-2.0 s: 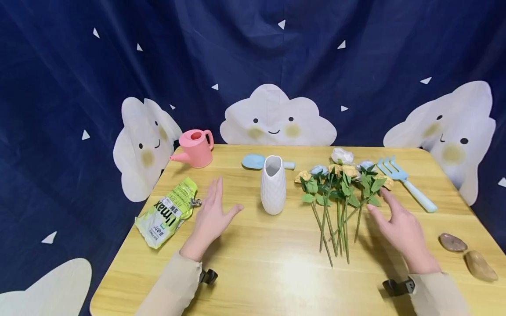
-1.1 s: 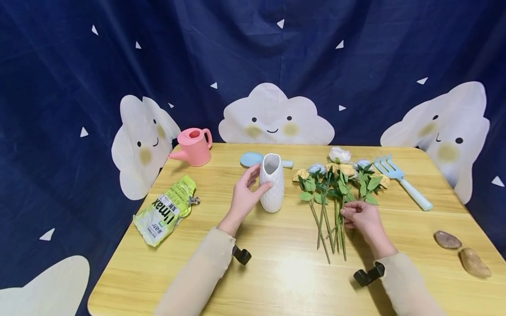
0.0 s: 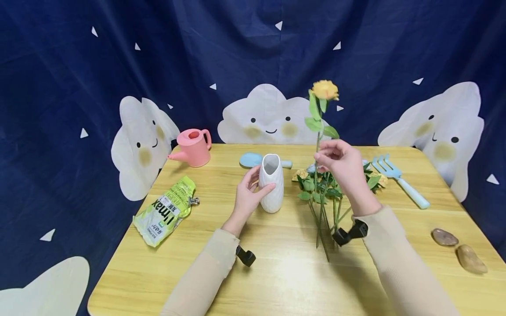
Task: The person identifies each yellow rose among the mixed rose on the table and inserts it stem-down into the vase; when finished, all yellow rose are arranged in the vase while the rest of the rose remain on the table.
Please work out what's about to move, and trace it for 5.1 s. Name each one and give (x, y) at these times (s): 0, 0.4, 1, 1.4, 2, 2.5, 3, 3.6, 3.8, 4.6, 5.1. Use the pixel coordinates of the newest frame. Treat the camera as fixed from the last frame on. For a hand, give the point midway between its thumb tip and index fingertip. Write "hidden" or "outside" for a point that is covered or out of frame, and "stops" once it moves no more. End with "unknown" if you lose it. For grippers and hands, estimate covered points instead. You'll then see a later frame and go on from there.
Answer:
yellow rose: (325, 90) (301, 47) (294, 49) (254, 89) (263, 157) stops
yellow rose: (300, 175) (300, 175) (300, 175) (300, 175) (300, 175) (300, 175) (300, 175) (299, 174) (303, 168) (313, 131) (313, 61)
right hand: (315, 151) (288, 120) (277, 119) (269, 142) (302, 168) (321, 195) (313, 205) (312, 208) (314, 202) (318, 170) (311, 118)

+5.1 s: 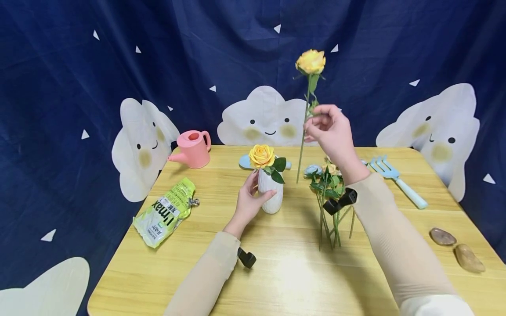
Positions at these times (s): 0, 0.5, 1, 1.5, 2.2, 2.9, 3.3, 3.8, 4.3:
yellow rose: (311, 62) (297, 40) (270, 87) (253, 135) stops
right hand: (309, 118) (290, 103) (277, 134) (288, 155) (327, 183) (362, 206) (360, 202) stops

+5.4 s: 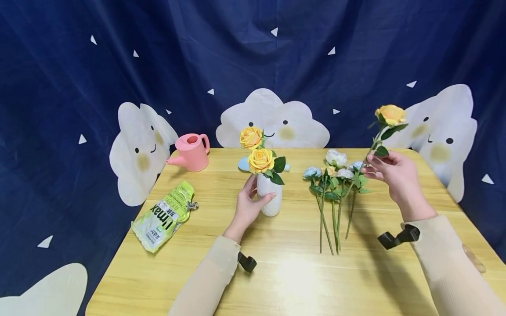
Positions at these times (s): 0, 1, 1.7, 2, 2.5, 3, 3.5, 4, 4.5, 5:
yellow rose: (391, 115) (333, 43) (284, 99) (276, 130) stops
yellow rose: (331, 170) (331, 170) (331, 170) (331, 170) (331, 170) (331, 170) (329, 170) (331, 170) (330, 160) (350, 125)
right hand: (367, 156) (303, 103) (278, 143) (284, 159) (316, 177) (326, 195) (320, 201) (322, 200) (328, 193) (330, 163)

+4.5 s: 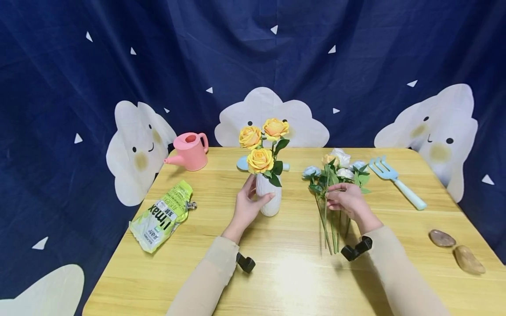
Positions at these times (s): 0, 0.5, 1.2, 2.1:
yellow rose: (330, 160) (351, 124) (383, 69) (313, 105)
right hand: (327, 193) (330, 163) (325, 121) (286, 147)

